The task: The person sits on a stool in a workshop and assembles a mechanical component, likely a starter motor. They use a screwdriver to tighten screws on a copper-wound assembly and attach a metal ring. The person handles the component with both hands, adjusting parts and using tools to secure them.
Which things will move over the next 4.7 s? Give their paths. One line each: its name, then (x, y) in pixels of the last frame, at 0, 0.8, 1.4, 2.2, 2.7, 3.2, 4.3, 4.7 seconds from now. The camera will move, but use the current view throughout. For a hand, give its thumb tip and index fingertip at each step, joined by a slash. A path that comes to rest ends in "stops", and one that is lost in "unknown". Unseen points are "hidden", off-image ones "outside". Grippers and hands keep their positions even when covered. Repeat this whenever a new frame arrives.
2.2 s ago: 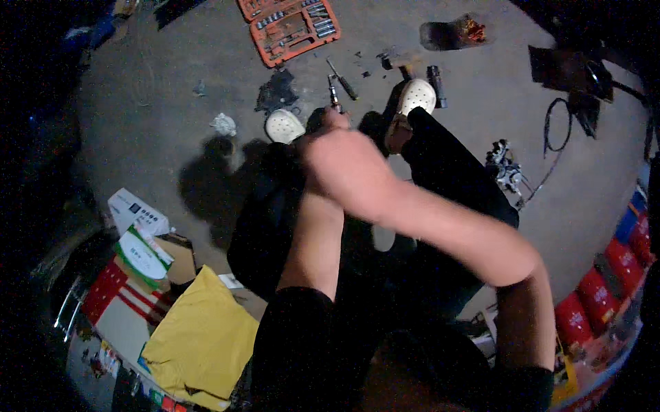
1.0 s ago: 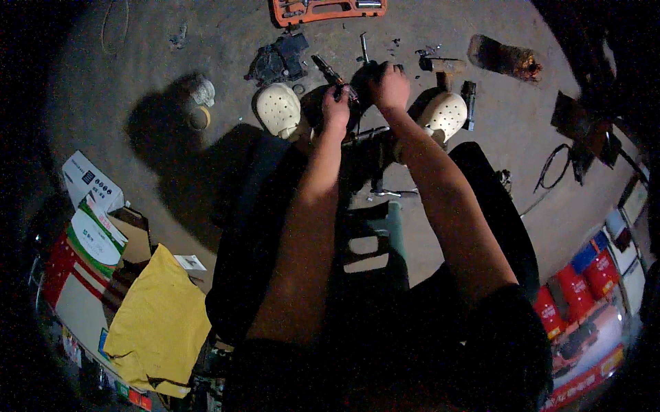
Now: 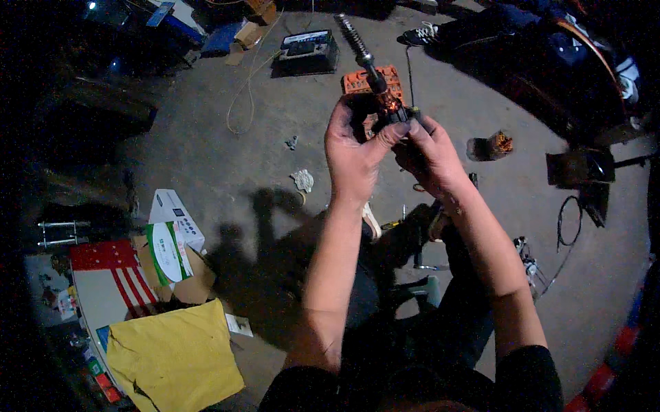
copper-wound motor armature with worm shaft: (386, 98) (393, 90) (397, 90) (363, 102) (372, 106) (364, 92) (338, 90) (335, 94)
bent-tip screwdriver with dark handle: (414, 108) (418, 109) (421, 118) hidden hidden hidden (428, 125) (428, 129)
left hand: (402, 126)/(377, 100) (404, 113)/(376, 95) (400, 125)/(379, 101) (376, 128)/(338, 106) (386, 131)/(349, 110) (385, 122)/(362, 98) (346, 127)/(351, 95) (353, 128)/(348, 94)
right hand: (408, 121)/(399, 121) (413, 122)/(397, 127) (431, 123)/(397, 133) (576, 173)/(564, 152) (572, 172)/(558, 153) (522, 97)/(511, 97) (427, 129)/(429, 133) (422, 136)/(428, 132)

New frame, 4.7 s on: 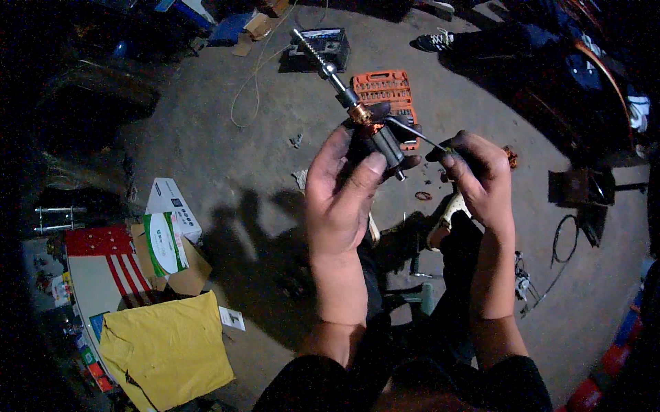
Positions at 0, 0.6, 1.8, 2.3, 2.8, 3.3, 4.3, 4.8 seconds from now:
copper-wound motor armature with worm shaft: (360, 113) (358, 112) (375, 115) (388, 122) (392, 124) (386, 127) (359, 123) (364, 127)
bent-tip screwdriver with dark handle: (445, 150) (441, 150) (424, 143) (426, 142) (429, 140) (431, 144) (448, 157) (451, 160)
left hand: (378, 154)/(373, 114) (388, 152)/(378, 110) (385, 146)/(367, 111) (398, 150)/(379, 115) (385, 146)/(388, 114) (386, 156)/(376, 118) (367, 151)/(368, 114) (371, 159)/(357, 121)
right hand: (440, 160)/(446, 155) (435, 161)/(441, 155) (407, 156)/(397, 159) (410, 164)/(396, 157) (405, 171)/(398, 151) (404, 169)/(401, 146) (444, 163)/(443, 168) (446, 167)/(448, 171)

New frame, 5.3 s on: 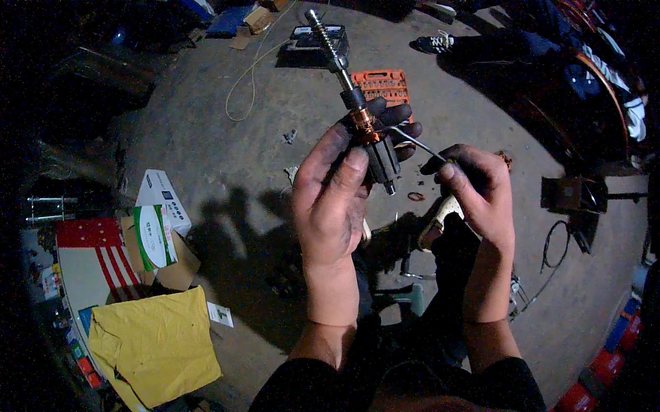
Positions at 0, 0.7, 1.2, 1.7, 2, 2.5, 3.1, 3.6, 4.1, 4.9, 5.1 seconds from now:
copper-wound motor armature with worm shaft: (362, 119) (358, 120) (349, 125) (344, 120) (339, 120) (335, 123) (336, 121) (344, 118) (336, 119) (330, 128) (316, 128)
bent-tip screwdriver with dark handle: (445, 161) (443, 163) (439, 164) (432, 161) (430, 161) (427, 164) (427, 162) (422, 159) (423, 159) (391, 168) (392, 167)
left hand: (361, 148)/(374, 106) (358, 152)/(379, 105) (331, 151)/(375, 102) (334, 145)/(372, 100) (330, 144)/(370, 99) (316, 146)/(368, 100) (317, 137)/(361, 91) (332, 139)/(364, 99) (333, 140)/(359, 95) (329, 151)/(329, 124) (343, 142)/(339, 115)
right hand: (440, 170)/(443, 172) (436, 172)/(444, 171) (433, 173)/(437, 170) (426, 171)/(432, 168) (425, 171)/(432, 169) (422, 174)/(433, 175) (425, 171)/(432, 178) (420, 169)/(427, 177) (419, 169)/(424, 173) (392, 175)/(390, 194) (386, 178)/(393, 179)

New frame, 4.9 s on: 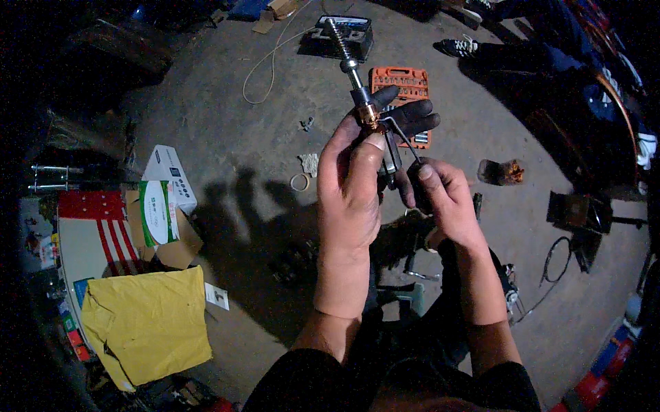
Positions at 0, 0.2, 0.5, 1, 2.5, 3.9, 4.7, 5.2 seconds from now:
copper-wound motor armature with worm shaft: (367, 113) (355, 112) (360, 113) (368, 107) (368, 119) (391, 123) (388, 139) (393, 138)
bent-tip screwdriver with dark handle: (419, 162) (420, 161) (420, 161) (416, 155) (401, 191) (411, 163) (406, 177) (411, 172)
left hand: (366, 136)/(365, 110) (382, 129)/(378, 102) (391, 135)/(390, 109) (391, 128)/(390, 109) (361, 149)/(387, 121) (412, 142)/(412, 127) (398, 156)/(404, 143) (403, 154)/(408, 140)
right hand: (419, 169)/(414, 188) (413, 171)/(418, 173) (414, 170)/(418, 172) (414, 160)/(409, 172) (409, 181)/(416, 221) (414, 162)/(410, 196) (407, 173)/(415, 203) (413, 170)/(415, 200)

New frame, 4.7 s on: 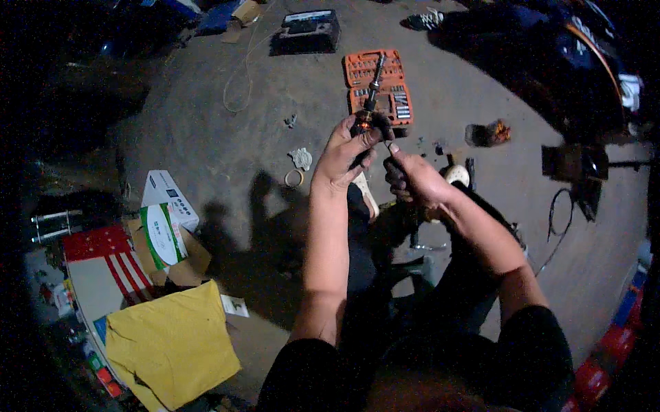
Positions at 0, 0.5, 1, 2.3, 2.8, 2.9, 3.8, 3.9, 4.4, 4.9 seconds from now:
copper-wound motor armature with worm shaft: (366, 117) (371, 116) (367, 118) (399, 103) (409, 94) (407, 92) (370, 75) (372, 77) (386, 78) (387, 82)
bent-tip screwdriver with dark handle: (391, 150) (396, 146) (393, 153) (447, 100) (453, 96) (453, 97) (417, 110) (418, 111) (418, 110) (421, 107)
left hand: (378, 132)/(382, 119) (382, 130)/(386, 116) (382, 139)/(383, 119) (411, 127)/(410, 100) (415, 122)/(407, 89) (413, 120)/(403, 85) (397, 99)/(374, 74) (397, 100)/(373, 75) (405, 103)/(377, 71) (406, 104)/(377, 78)
right hand: (392, 147)/(404, 174) (397, 143)/(405, 172) (396, 147)/(402, 178) (413, 110)/(414, 111) (423, 104)/(420, 100) (424, 104)/(421, 99) (418, 119)/(417, 121) (417, 119)/(417, 120) (417, 117)/(416, 119) (419, 117)/(424, 115)

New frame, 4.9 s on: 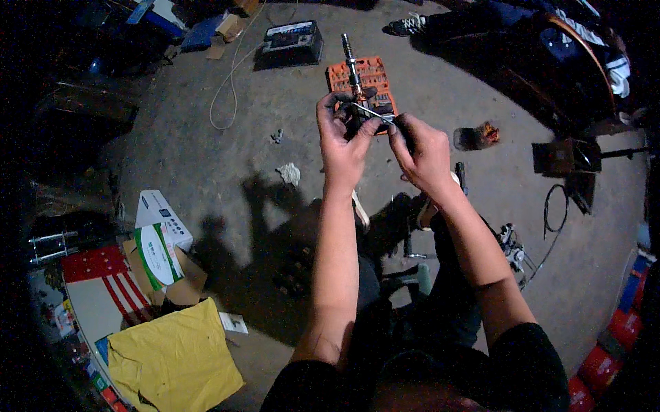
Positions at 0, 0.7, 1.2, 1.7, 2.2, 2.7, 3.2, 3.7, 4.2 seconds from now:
copper-wound motor armature with worm shaft: (359, 97) (328, 114) (329, 110) (344, 111) (331, 125) (342, 129) (368, 94) (363, 95) (356, 96)
bent-tip screwdriver with dark handle: (393, 123) (411, 124) (381, 190) stops
copper-colored metal ring: (407, 177) (407, 177) (407, 177) (407, 177) (404, 182) (397, 160) (402, 124) (397, 123) (385, 135)
left hand: (379, 120)/(348, 94) (329, 112)/(331, 108) (343, 112)/(341, 111) (340, 114)/(344, 112) (333, 155)/(327, 146) (356, 125)/(355, 121) (375, 101)/(384, 100) (373, 100)/(381, 101) (364, 100)/(371, 96)
right hand: (395, 131)/(401, 128) (401, 136)/(406, 131) (379, 171)/(386, 168) (419, 164)/(419, 167) (407, 183)/(415, 193) (412, 162)/(413, 163) (393, 134)/(394, 124) (394, 133)/(391, 120) (384, 138)/(382, 132)

